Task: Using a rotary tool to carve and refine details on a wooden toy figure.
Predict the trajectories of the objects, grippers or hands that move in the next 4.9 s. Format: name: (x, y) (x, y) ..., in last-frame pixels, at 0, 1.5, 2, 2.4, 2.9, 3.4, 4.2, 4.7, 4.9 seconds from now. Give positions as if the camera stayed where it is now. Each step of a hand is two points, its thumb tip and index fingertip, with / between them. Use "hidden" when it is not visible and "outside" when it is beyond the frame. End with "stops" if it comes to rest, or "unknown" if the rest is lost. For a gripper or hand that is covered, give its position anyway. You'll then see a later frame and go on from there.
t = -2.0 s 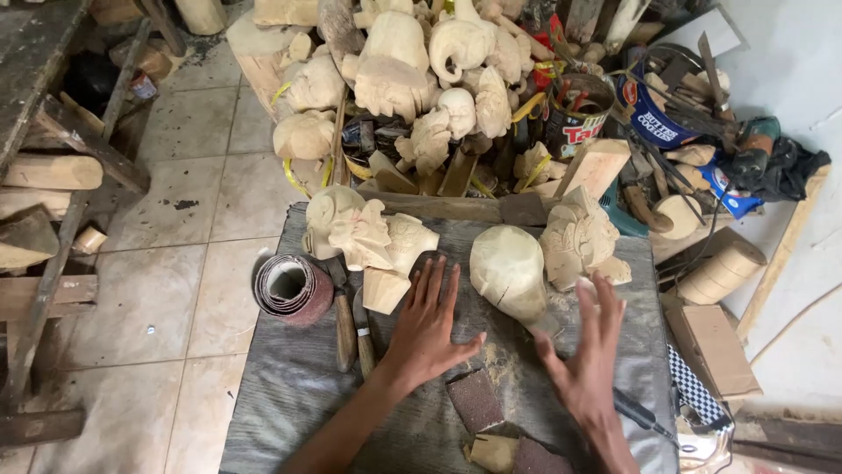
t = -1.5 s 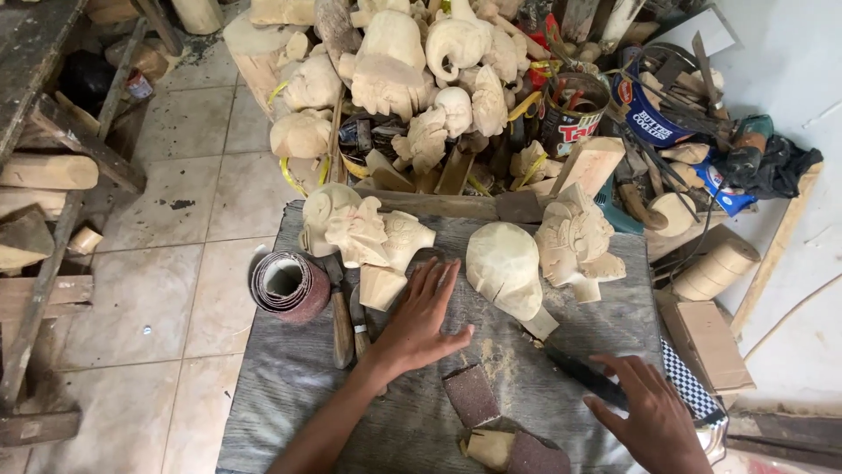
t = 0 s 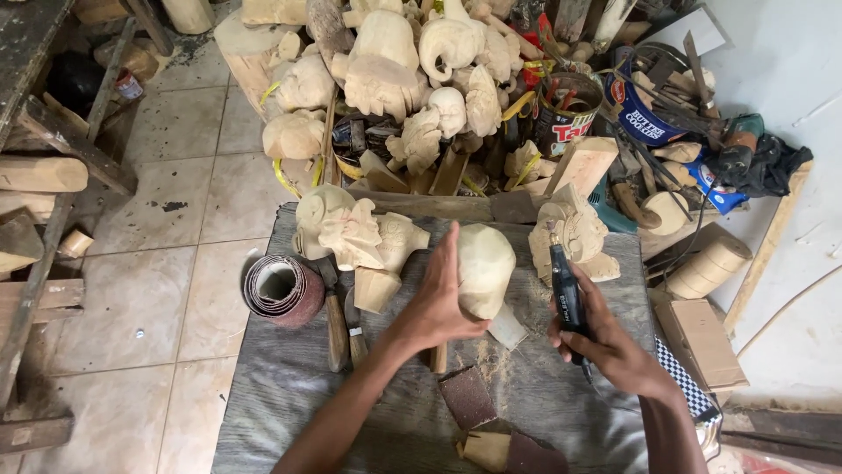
black rotary tool: (567, 298) (537, 280) (541, 279) (533, 282) (532, 280) (533, 283) (535, 296) (517, 281) (524, 279)
left hand: (495, 329)/(451, 224) (497, 321)/(438, 236) (488, 318)/(443, 240) (491, 317)/(443, 237) (490, 316)/(442, 239) (489, 317)/(442, 238) (483, 307)/(450, 243) stops
right hand: (565, 333)/(572, 262) (555, 332)/(555, 265) (561, 313)/(551, 272) (553, 316)/(536, 288) (544, 332)/(541, 271) (551, 329)/(545, 270) (537, 320)/(534, 278) (535, 310)/(521, 271) (534, 303)/(520, 263)

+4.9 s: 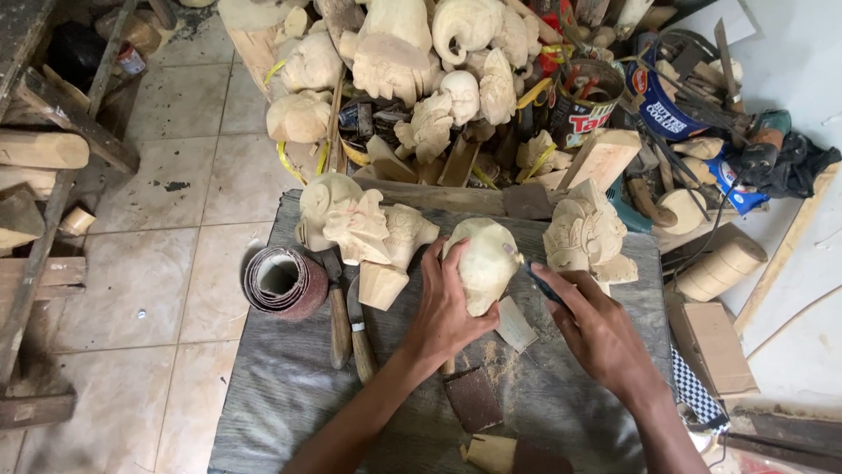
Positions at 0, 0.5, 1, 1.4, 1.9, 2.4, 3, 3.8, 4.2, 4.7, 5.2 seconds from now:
black rotary tool: (553, 295) (545, 294) (547, 297) (549, 296) (551, 295) (547, 300) (546, 306) (545, 306) (551, 304) (544, 308) (538, 318)
right hand: (549, 308)/(536, 267) (547, 311)/(533, 272) (546, 308)/(537, 269) (547, 307)/(539, 267) (548, 303)/(542, 261) (543, 309)/(536, 271) (545, 321)/(530, 281) (543, 314)/(531, 280) (547, 311)/(538, 275) (541, 315)/(532, 282) (532, 324)/(517, 293)

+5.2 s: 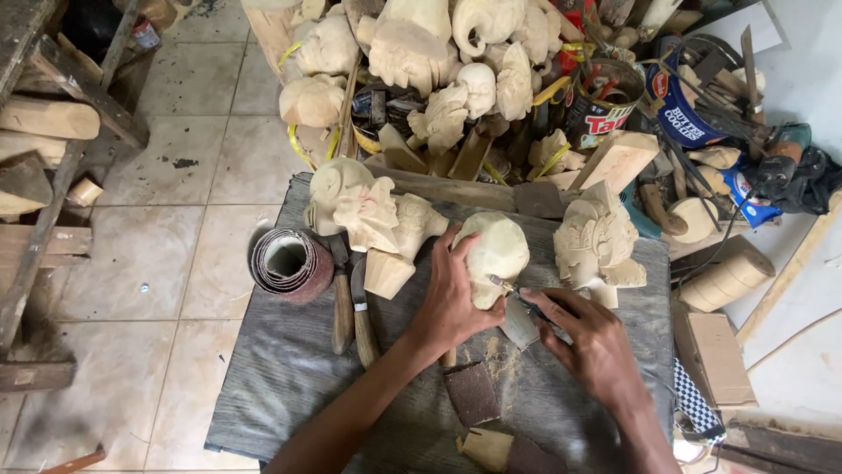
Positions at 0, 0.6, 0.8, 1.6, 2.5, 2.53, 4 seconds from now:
right hand: (537, 322)/(525, 290) (539, 321)/(525, 293) (545, 320)/(526, 292) (539, 320)/(523, 290) (544, 320)/(535, 284) (544, 320)/(535, 284) (551, 316)/(546, 281)

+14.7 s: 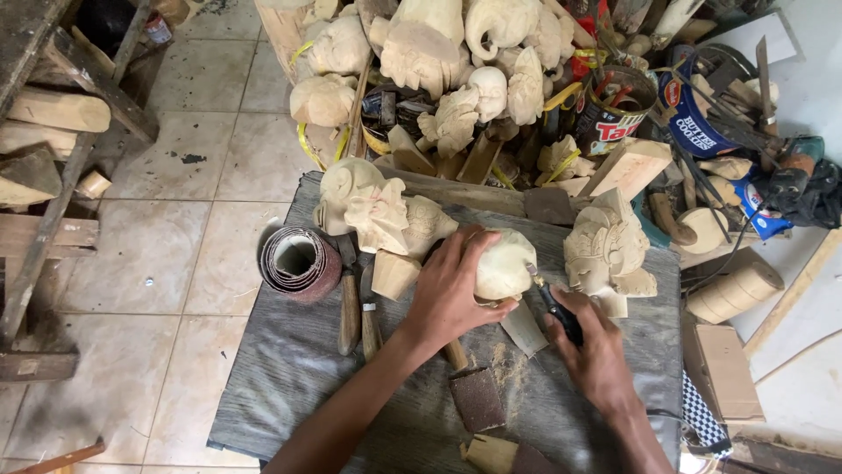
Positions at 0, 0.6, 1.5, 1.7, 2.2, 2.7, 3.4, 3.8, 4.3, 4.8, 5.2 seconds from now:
right hand: (552, 325)/(559, 292) (555, 324)/(557, 290) (556, 325)/(559, 289) (544, 321)/(546, 289) (557, 310)/(551, 283) (555, 316)/(550, 288) (548, 319)/(540, 296) stops

